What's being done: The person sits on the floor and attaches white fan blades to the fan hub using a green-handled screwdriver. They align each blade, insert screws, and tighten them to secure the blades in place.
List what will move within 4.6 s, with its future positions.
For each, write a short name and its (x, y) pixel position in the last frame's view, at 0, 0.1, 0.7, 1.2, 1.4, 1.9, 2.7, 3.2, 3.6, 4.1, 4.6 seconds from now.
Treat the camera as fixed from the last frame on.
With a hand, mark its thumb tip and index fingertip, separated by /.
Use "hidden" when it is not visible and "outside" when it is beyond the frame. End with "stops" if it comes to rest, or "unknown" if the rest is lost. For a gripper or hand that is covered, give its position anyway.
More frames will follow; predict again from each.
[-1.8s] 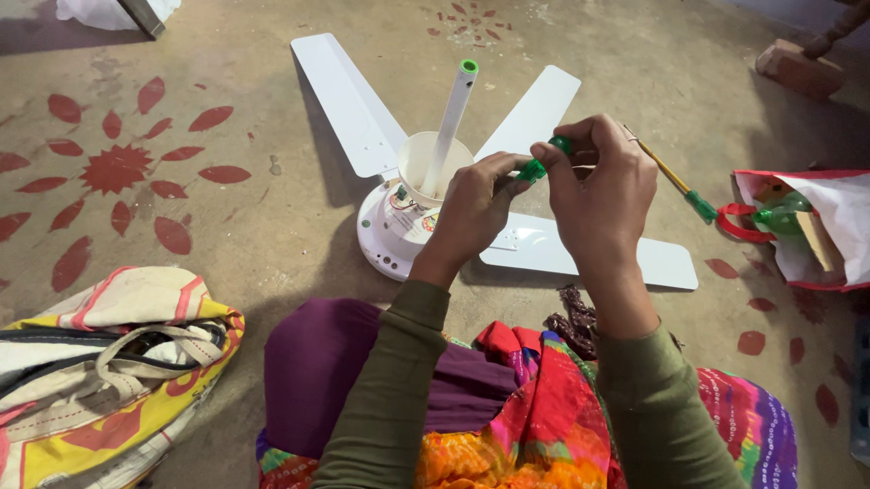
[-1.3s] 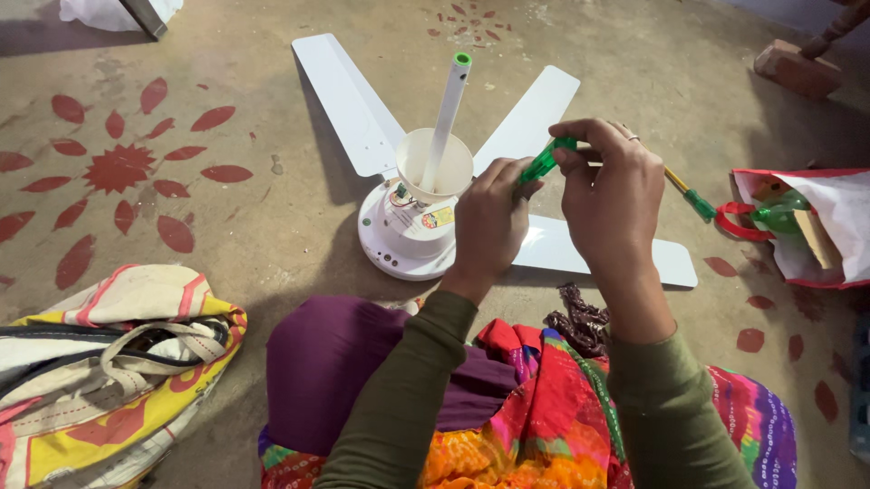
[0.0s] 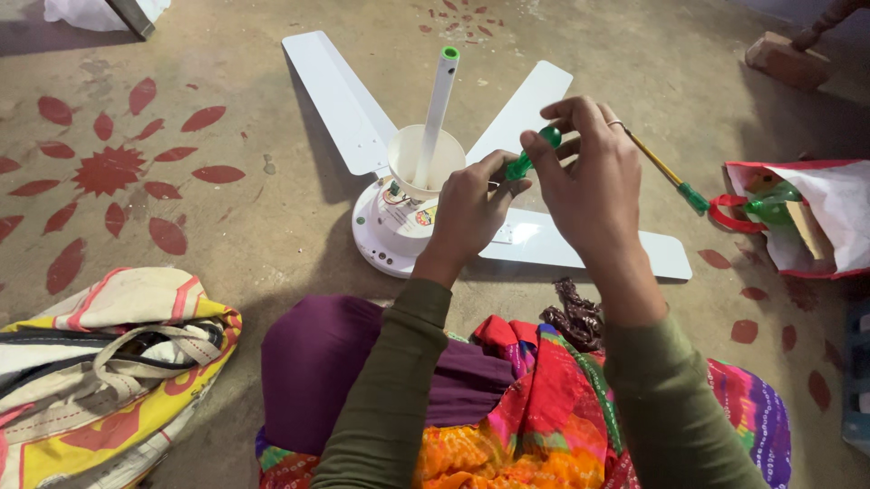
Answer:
green-handled screwdriver with yellow shaft: (514, 171) (516, 172) (517, 170) (527, 184) (537, 186) (581, 217) (625, 249) (650, 172) (657, 251) (665, 281) (662, 267)
left hand: (531, 182)/(522, 165) (529, 181)/(521, 167) (517, 173)/(520, 167) (492, 155)/(417, 93) (482, 185)/(417, 103) (448, 184)/(421, 138) (455, 179)/(407, 131) (464, 185)/(397, 132) (466, 178)/(393, 123) (508, 242)/(474, 234) (506, 229)/(500, 227)
right hand: (532, 137)/(553, 128) (540, 140)/(544, 126) (543, 149)/(552, 130) (564, 135)/(588, 148) (578, 137)/(606, 151) (628, 168)/(653, 183) (646, 232)/(661, 233) (646, 203)/(646, 203) (707, 231)/(702, 231) (710, 275)/(706, 277) (703, 275)/(706, 271)

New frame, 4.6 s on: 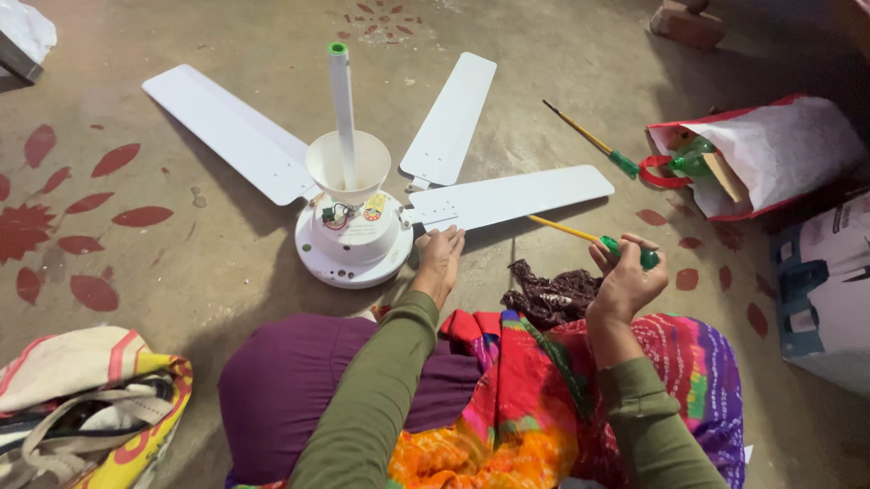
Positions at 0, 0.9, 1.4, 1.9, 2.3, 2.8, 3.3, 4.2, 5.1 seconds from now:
green-handled screwdriver with yellow shaft: (593, 239) (565, 178) (553, 180) (537, 198) (497, 217) (459, 231) (441, 236) (438, 240) (449, 234)
left hand: (452, 227)/(446, 226) (421, 153)/(416, 151) (434, 185)/(423, 179) (425, 237)/(427, 234) (385, 241)/(390, 231) (384, 239)/(387, 228) (382, 237)/(388, 225) (382, 236)/(387, 226) (383, 240)/(385, 233)
right hand: (629, 240)/(631, 236) (611, 190)/(614, 186) (601, 192)/(601, 188) (586, 195)/(591, 192) (530, 210)/(542, 195) (487, 221)/(496, 203) (471, 231)/(470, 214) (468, 233)/(469, 218) (482, 218)/(492, 204)

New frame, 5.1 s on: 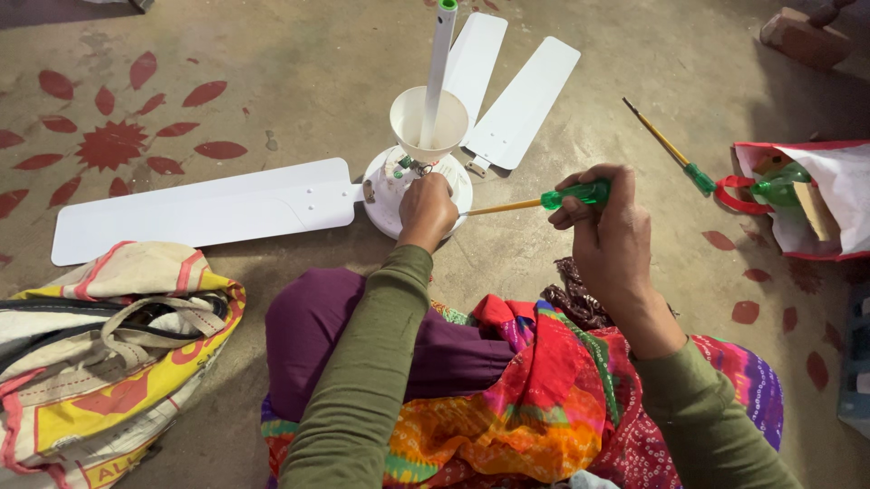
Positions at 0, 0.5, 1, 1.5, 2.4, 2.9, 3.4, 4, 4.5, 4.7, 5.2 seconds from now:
green-handled screwdriver with yellow shaft: (533, 204) (511, 164) (504, 160) (510, 163) (510, 156) (518, 157) (535, 172) (539, 216) (546, 210) stops
left hand: (445, 205)/(448, 198) (447, 203)/(449, 199) (483, 199)/(485, 189) (491, 198)/(483, 195) (501, 194)/(487, 185) (506, 197)/(487, 189) (462, 201)/(468, 200) (460, 211)/(461, 214) (457, 215)/(460, 212) (460, 219)/(461, 211) (461, 222)/(462, 209)
right hand: (572, 193)/(587, 180) (538, 127)/(537, 105) (524, 113)/(527, 99) (533, 114)/(538, 94) (536, 124)/(536, 97) (545, 128)/(552, 81) (558, 162)/(539, 139) (512, 281)/(491, 271) (515, 262)/(495, 259) (512, 263)/(495, 255) (519, 245)/(513, 236)

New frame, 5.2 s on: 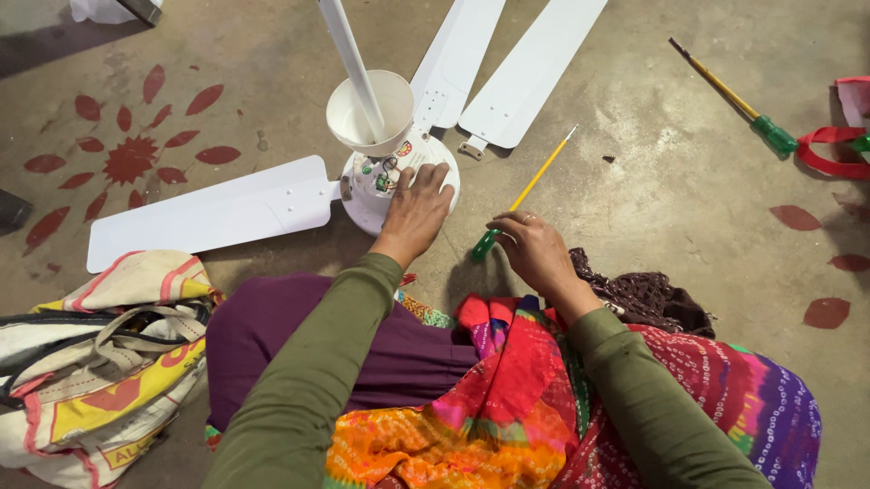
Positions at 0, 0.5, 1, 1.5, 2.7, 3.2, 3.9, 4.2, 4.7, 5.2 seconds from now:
left hand: (441, 211)/(442, 198) (435, 205)/(443, 197) (435, 206)/(441, 200) (437, 205)/(438, 203) (440, 203)/(442, 198) (440, 204)/(442, 196) (438, 204)/(441, 199) (442, 206)/(442, 202) (443, 200)/(443, 195) (493, 227)/(475, 228)

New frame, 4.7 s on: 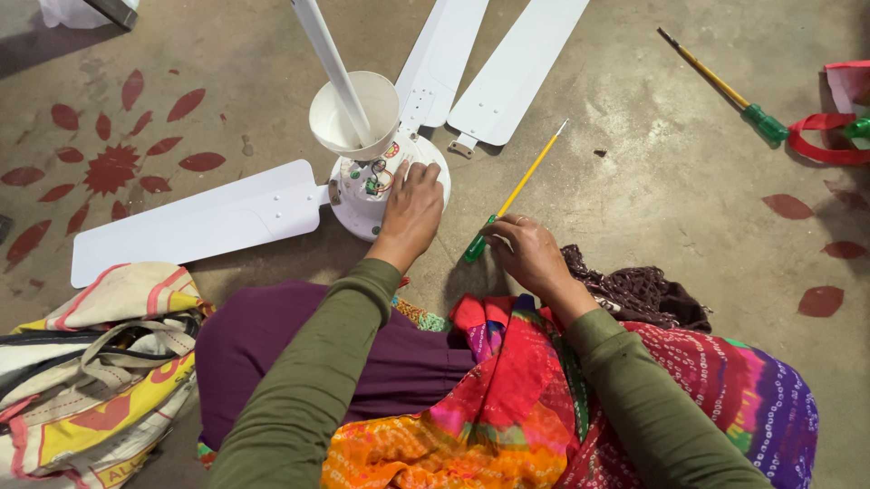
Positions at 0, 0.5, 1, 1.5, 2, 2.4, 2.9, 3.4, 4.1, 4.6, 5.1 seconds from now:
white ceiling fan with downrod: (385, 175) (386, 178) (384, 174) (397, 164) (410, 162) (410, 163) (415, 165) (415, 161) stops
white fan blade: (519, 65) (519, 65) (519, 65) (519, 65) (519, 65) (519, 65) (519, 65) (519, 65) (540, 54) (578, 89) (742, 91)
left hand: (434, 201)/(434, 195) (487, 226)/(468, 229) (409, 209)/(370, 212) (421, 205)/(370, 190) (461, 217)/(401, 213) (437, 210)/(394, 209) (450, 207)/(423, 212) (482, 202)/(453, 207) (505, 196)/(513, 202) (529, 229)/(529, 221) (494, 228)/(513, 208)
right hand: (487, 240)/(482, 232) (485, 238)/(484, 225) (482, 230)/(483, 221) (497, 221)/(498, 214) (547, 212)/(550, 205) (536, 208)/(540, 202) (539, 208)/(540, 203) (542, 170)/(542, 165) (580, 120)/(583, 111) (591, 225)/(594, 199) (664, 182)/(626, 158)

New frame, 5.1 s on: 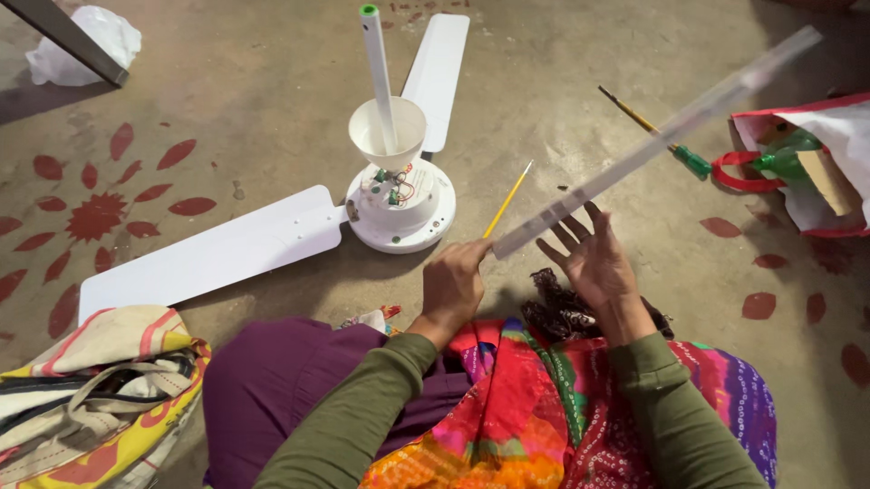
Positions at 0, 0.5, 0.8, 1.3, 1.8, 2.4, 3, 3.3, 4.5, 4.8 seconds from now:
white ceiling fan with downrod: (400, 194) (400, 194) (400, 194) (400, 194) (398, 205) (407, 208) (418, 197) (419, 197) (432, 177) (431, 178)
white fan blade: (655, 145) (667, 225) (618, 241) (564, 277) (588, 286) (600, 273) (592, 285) (583, 286) (588, 269) (592, 271)
left hand: (473, 259)/(489, 241) (473, 247)/(451, 225) (456, 241)/(462, 238) (435, 233)/(444, 252) (377, 240)/(382, 261) (388, 246)/(385, 260) (399, 237)/(401, 250) (399, 238)/(404, 251) (438, 227)/(420, 226) (467, 240)/(463, 216)
right hand: (608, 216)/(577, 198) (590, 233)/(580, 225) (563, 245)/(555, 243) (517, 311)/(507, 235) (532, 313)/(512, 245) (545, 301)/(523, 235) (539, 303)/(529, 237) (530, 312)/(525, 244) (542, 290)/(537, 228) (541, 291)/(535, 228)

